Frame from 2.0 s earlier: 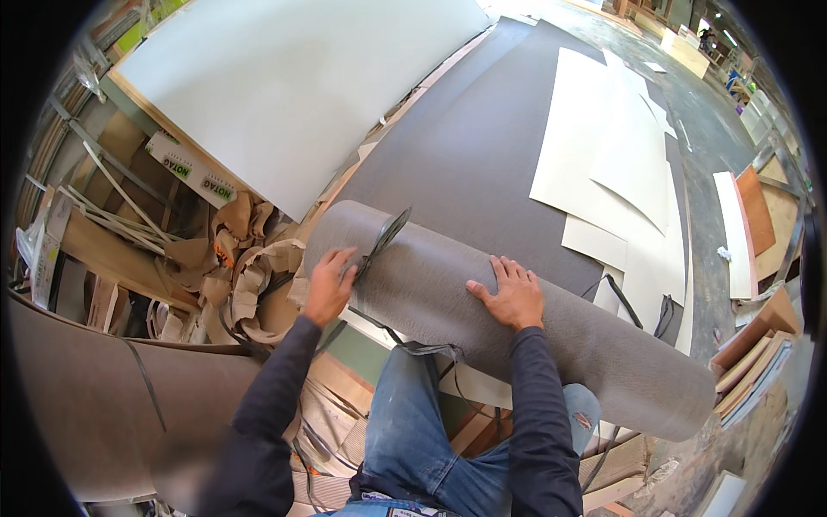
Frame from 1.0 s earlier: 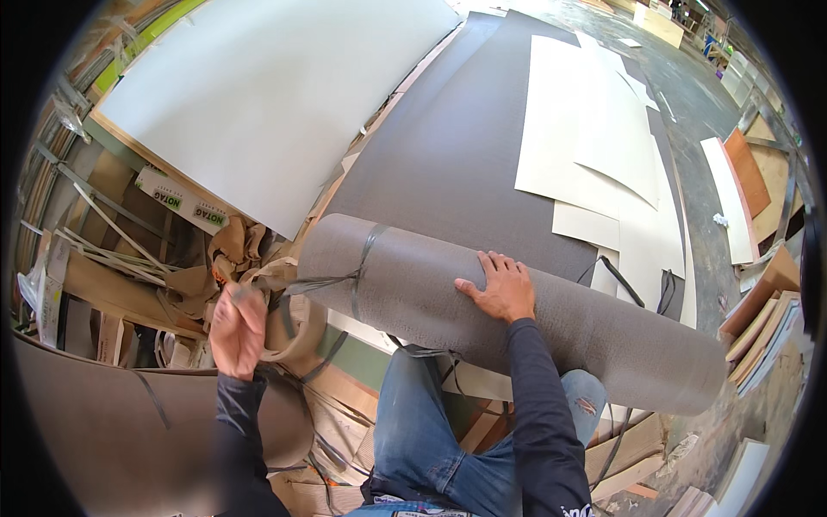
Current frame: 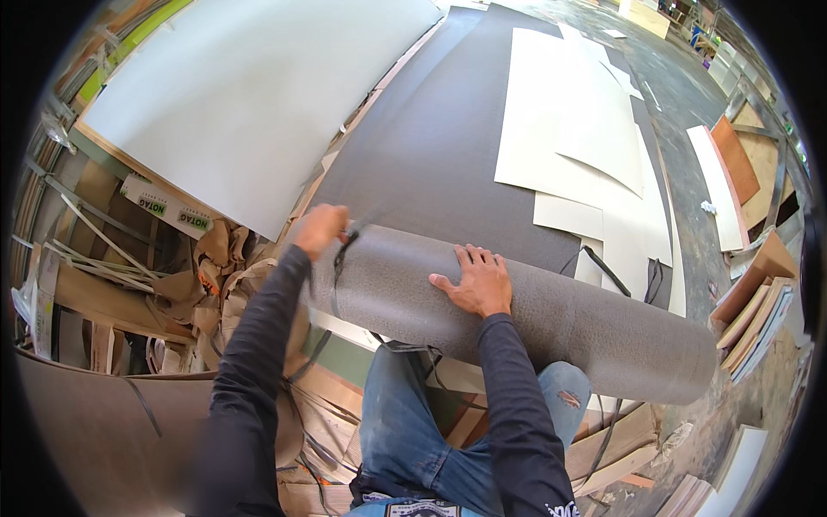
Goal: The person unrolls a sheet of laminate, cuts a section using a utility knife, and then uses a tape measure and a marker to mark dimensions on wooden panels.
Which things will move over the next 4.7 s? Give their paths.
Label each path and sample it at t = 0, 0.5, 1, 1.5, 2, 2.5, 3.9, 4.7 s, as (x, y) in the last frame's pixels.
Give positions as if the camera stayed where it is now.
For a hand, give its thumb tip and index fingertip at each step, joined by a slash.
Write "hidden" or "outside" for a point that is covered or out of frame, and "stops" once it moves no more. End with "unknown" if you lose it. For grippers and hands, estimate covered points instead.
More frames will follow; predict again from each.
grey-brown laminate sheet: (491, 308) (484, 303) (487, 302) (490, 301) (485, 301) (491, 302) (534, 305) (561, 277)
dark plastic tie strap: (344, 248) (344, 277) (356, 286) (361, 288) (347, 296) (376, 233) (446, 213) hidden
left hand: (347, 226)/(344, 235) (323, 291)/(321, 306) (363, 311)/(355, 310) (363, 315)/(361, 313) (350, 375)/(348, 372) (358, 237)/(342, 222) (464, 293)/(456, 261) (478, 310)/(478, 264)

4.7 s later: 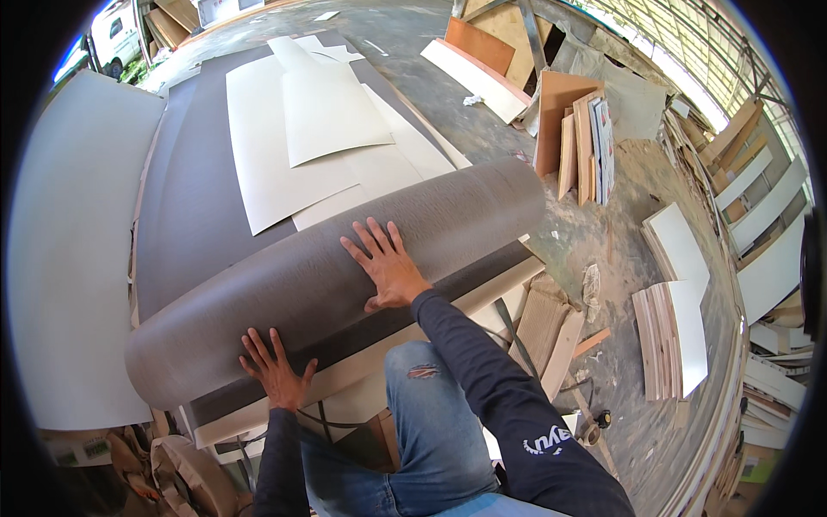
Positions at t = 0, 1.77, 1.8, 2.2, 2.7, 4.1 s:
grey-brown laminate sheet: (342, 278) (299, 203) (299, 204) (293, 188) (294, 196) (306, 260)
long cardboard edge strip: hidden (356, 300) (357, 298) (353, 290) (357, 316) (383, 417)
left hand: (306, 359)/(270, 328) (274, 356)/(272, 348) (274, 354)/(272, 346) (266, 343)/(265, 334) (283, 369)/(280, 360) (329, 441)/(321, 427)
right hand: (370, 303)/(348, 238) (448, 255)/(468, 241) (455, 257)/(477, 245) (419, 242)/(421, 254) (421, 274)/(421, 276) (508, 342)/(536, 327)

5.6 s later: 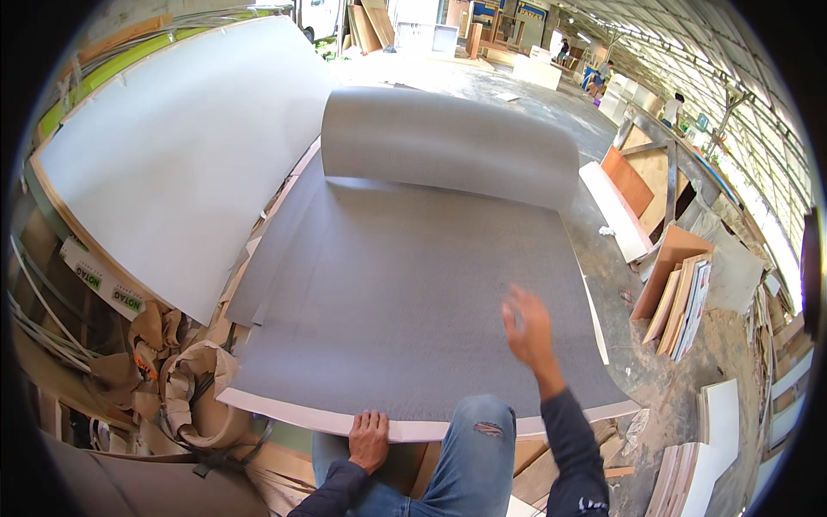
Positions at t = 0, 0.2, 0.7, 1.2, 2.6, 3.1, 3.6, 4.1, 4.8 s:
grey-brown laminate sheet: (420, 265) (428, 253) (439, 240) (443, 239) (476, 242) (443, 234) stops
long cardboard edge strip: (426, 430) (433, 432) (424, 430) (424, 431) (426, 436) (407, 482) (408, 490) (427, 482) (447, 491)
left hand: (383, 431)/(384, 420) (386, 429)/(385, 418) (381, 423)/(381, 416) (380, 426)/(382, 414) (366, 433)/(372, 411) outside/(341, 500) outside outside outside
right hand: (509, 310)/(510, 301) (526, 396)/(533, 385) (516, 431)/(524, 415) (516, 432)/(518, 417) (505, 432)/(513, 412) outside/(556, 494) outside outside unknown

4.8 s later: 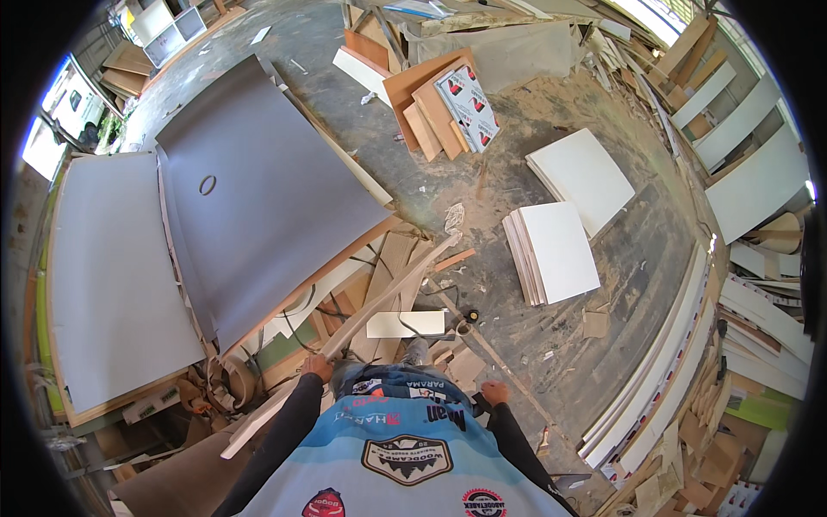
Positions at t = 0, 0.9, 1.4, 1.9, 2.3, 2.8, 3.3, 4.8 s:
left hand: (332, 365)/(324, 362) (331, 407)/(326, 404) (361, 341)/(356, 338) (377, 332)/(369, 331) (419, 235)/(418, 237) (423, 198)/(421, 201) (458, 151)/(455, 154) (521, 21)/(519, 21)
right hand: (481, 382)/(480, 384) (487, 388)/(487, 389) (477, 363)/(474, 366) (491, 379)/(494, 376) (562, 257)/(561, 258) (544, 253)/(545, 260) (577, 160)/(576, 163) (557, 40)/(557, 42)

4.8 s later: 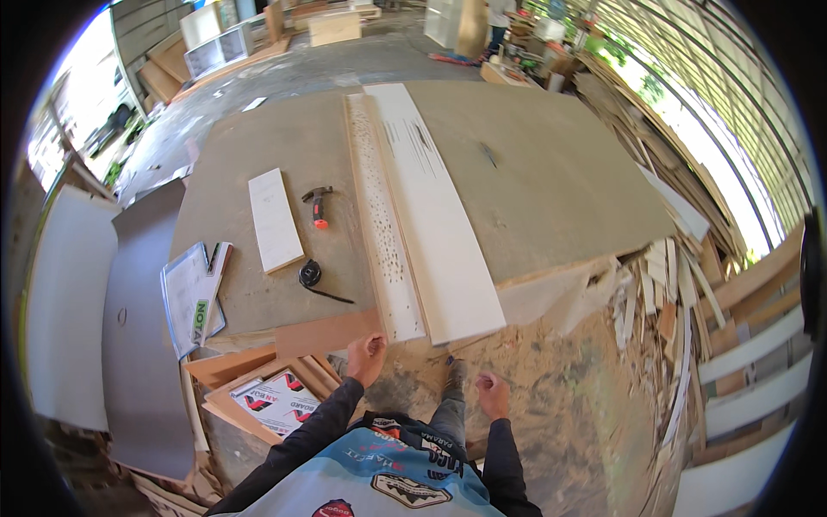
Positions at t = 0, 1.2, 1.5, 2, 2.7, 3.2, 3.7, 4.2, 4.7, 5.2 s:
black tape measure with yellow blade: (310, 274) (310, 274) (303, 279) (345, 315) (503, 446) (478, 485) (472, 342) (539, 276) (552, 260) (555, 256)
left hand: (381, 342)/(382, 338) (382, 308)/(358, 299) (323, 283)/(300, 272) (359, 312)/(335, 314) (496, 435)/(482, 444) (476, 480)/(475, 488) outside (352, 356)/(352, 353) (294, 325)/(297, 323) (273, 315)/(275, 315)
right hand: (477, 379)/(480, 375) (480, 308)/(479, 291) (485, 297)/(487, 288) (447, 308)/(438, 288) (505, 430)/(480, 443) (482, 471)/(459, 473) (470, 333)/(457, 333) (526, 285)/(523, 283) (544, 270)/(541, 268) (548, 267)/(545, 266)

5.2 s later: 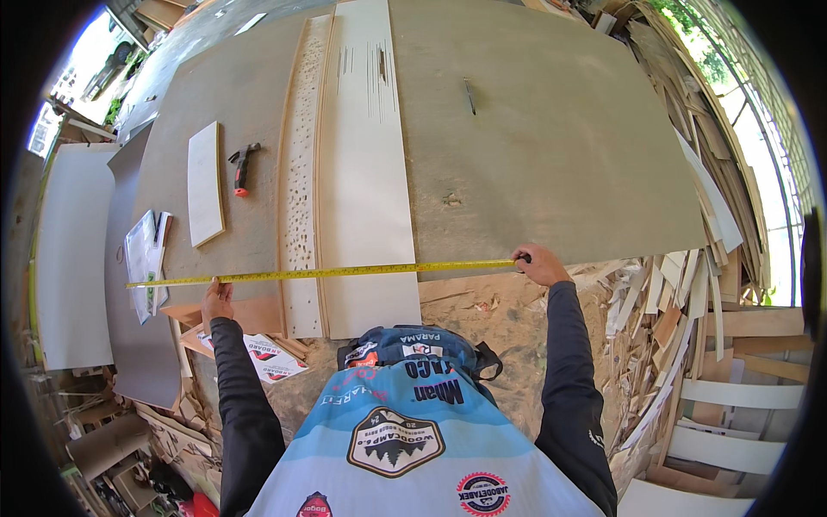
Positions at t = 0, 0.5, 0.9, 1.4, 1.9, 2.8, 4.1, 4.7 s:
left hand: (212, 279)/(215, 278) (209, 279)/(213, 276) (212, 280)/(217, 277) (229, 288)/(224, 288) (343, 304)/(329, 275) (342, 305)/(333, 275) stops

